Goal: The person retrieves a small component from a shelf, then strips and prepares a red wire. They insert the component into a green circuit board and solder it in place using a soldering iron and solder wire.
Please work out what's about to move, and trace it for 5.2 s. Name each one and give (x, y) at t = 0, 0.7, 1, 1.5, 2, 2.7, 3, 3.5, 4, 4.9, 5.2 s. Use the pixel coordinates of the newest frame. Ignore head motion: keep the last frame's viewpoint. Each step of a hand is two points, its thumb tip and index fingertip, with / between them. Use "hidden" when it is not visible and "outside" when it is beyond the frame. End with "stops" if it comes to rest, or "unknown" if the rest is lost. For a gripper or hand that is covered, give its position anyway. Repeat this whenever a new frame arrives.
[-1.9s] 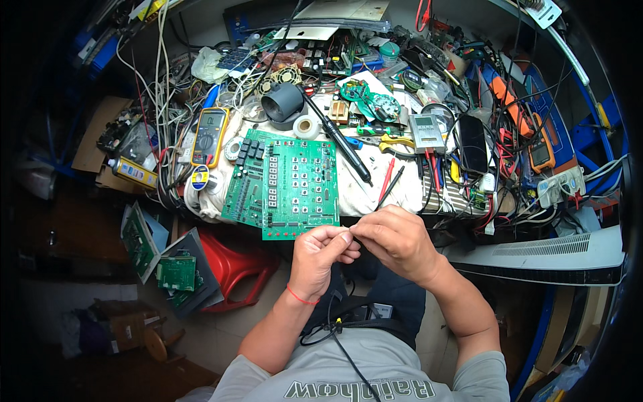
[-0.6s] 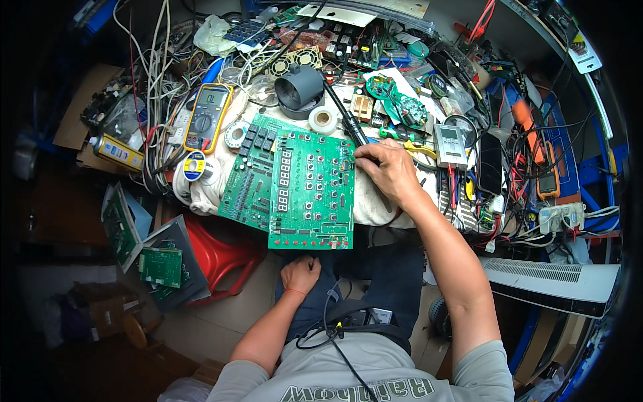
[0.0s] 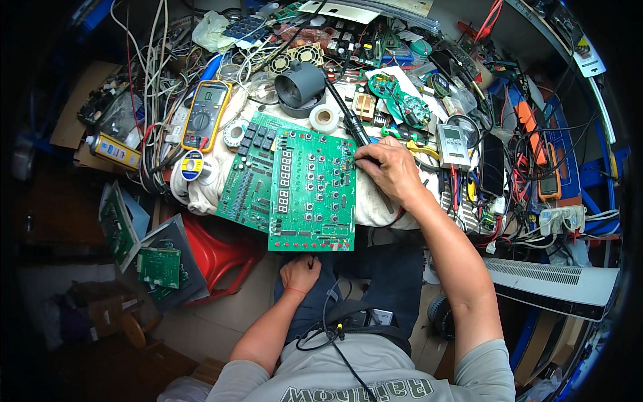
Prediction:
right hand: (360, 164)/(358, 156) (361, 166)/(355, 157) (361, 167)/(358, 158) (361, 169)/(360, 160) (360, 168)/(361, 162) (361, 167)/(363, 165) (362, 168)/(366, 167) (363, 170)/(359, 161) (361, 167)/(357, 155) (373, 170)/(370, 154) (365, 167)/(356, 156)

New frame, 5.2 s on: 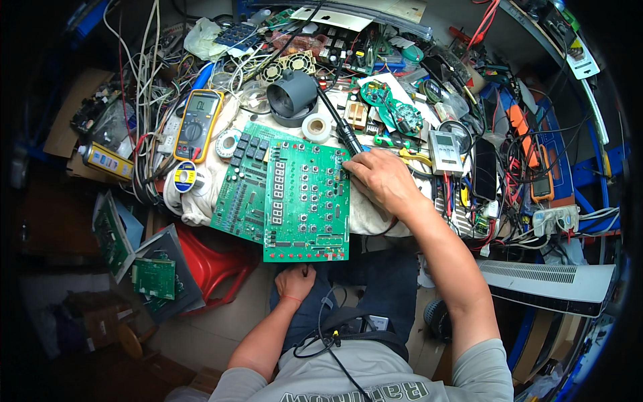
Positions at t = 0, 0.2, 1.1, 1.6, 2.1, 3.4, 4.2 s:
left hand: (310, 266)/(305, 273) (310, 266)/(305, 274) (311, 266)/(306, 274) (311, 266)/(306, 273) (311, 266)/(306, 273) (270, 209)/(257, 196) (275, 212)/(255, 186)
right hand: (358, 176)/(349, 165) (359, 175)/(349, 167) (358, 173)/(354, 168) (358, 173)/(349, 164) (359, 174)/(351, 162) (354, 188)/(357, 188) (350, 191)/(348, 190)

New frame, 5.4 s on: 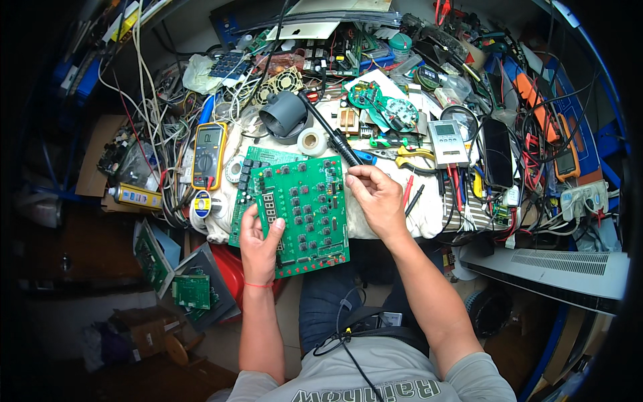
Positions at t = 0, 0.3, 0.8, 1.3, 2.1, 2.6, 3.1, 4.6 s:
small electronic component: (346, 174) (345, 196) (344, 239) (355, 258) (365, 258) stops
left hand: (281, 220)/(267, 201) (276, 213)/(262, 195) (340, 242)/(339, 234) (351, 259)/(351, 255) (352, 260)/(361, 258) (355, 265)/(358, 261) stops
right hand: (347, 180)/(347, 171) (351, 198)/(348, 190) (350, 246)/(351, 236) (362, 266)/(366, 259) (368, 262)/(363, 259) stops

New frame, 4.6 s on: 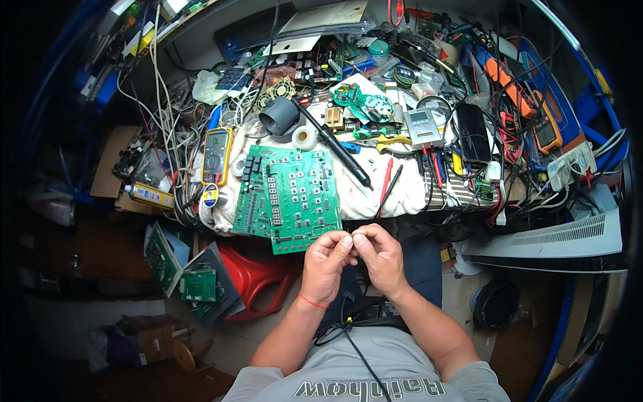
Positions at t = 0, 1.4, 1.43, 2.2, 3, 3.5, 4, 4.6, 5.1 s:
soldering iron: hidden hidden hidden hidden (445, 61) (452, 58) (406, 171) (376, 178) (375, 170)
small electronic component: (351, 234) (307, 217) (307, 217) hidden hidden (315, 174) (326, 165) stops
left hand: (347, 239)/(351, 238) (305, 220)/(308, 219) (305, 220)/(308, 219) (301, 222)/(303, 220) (283, 204)/(283, 202) (309, 173)/(311, 176) (322, 166)/(320, 164) stops
right hand: (355, 237)/(353, 237) (333, 164)/(342, 161) (333, 165)/(342, 162) (348, 132)/(353, 129) (446, 57)/(444, 55) (469, 52)/(455, 52) (426, 166)/(412, 161) (381, 176)/(377, 171) (379, 168)/(374, 163)

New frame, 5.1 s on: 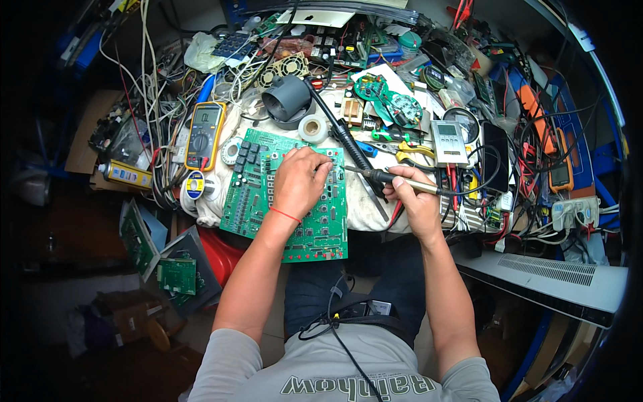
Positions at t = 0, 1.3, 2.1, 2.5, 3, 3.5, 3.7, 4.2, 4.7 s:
left hand: (328, 166)/(327, 163) (328, 167)/(326, 164) (324, 157)/(323, 153) (329, 158)/(329, 152) (329, 158)/(330, 152) (331, 158)/(330, 154) (330, 159)/(330, 155) (333, 177)/(333, 172) (334, 178)/(332, 173)
right hand: (396, 178)/(389, 170) (395, 182)/(389, 173) (390, 189)/(386, 177) (386, 193)/(383, 180) stops

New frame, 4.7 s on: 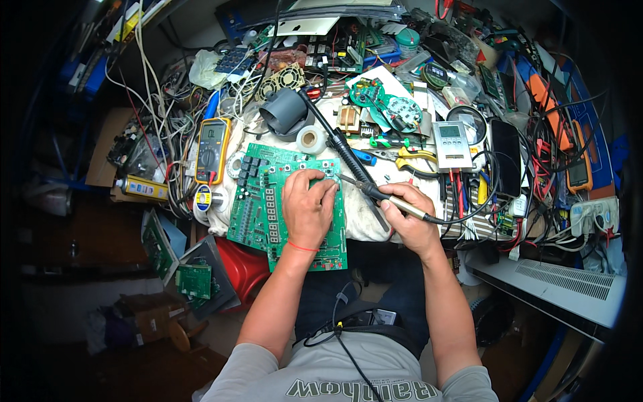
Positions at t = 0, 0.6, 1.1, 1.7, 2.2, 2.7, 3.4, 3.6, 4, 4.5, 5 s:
soldering iron: (385, 197) (384, 196) (384, 196) (407, 189) (421, 185) (420, 184) (371, 208) (364, 218) (398, 208) (370, 221) (394, 197)
thin piece of solder wire: hidden hidden hidden hidden (222, 228) (252, 235) (333, 251) (337, 236) (378, 215) (355, 232) (322, 184)
left hand: (334, 188)/(331, 183) (334, 187)/(331, 182) (332, 186)/(330, 181) (352, 217)/(354, 207) (220, 228)/(224, 224) (267, 254)/(270, 258) (303, 253)/(326, 257) (299, 234)/(328, 233) (264, 221)/(293, 213) (351, 239)/(350, 229) (317, 191)/(314, 186)
right hand: (384, 204)/(382, 189) (384, 204)/(382, 189) (384, 204)/(383, 190) (407, 195)/(404, 179) (422, 189)/(417, 172) (421, 187)/(416, 171) (381, 233)/(371, 204) (357, 245)/(354, 226) (386, 220)/(388, 212) (365, 235)/(364, 227) (397, 202)/(390, 182)

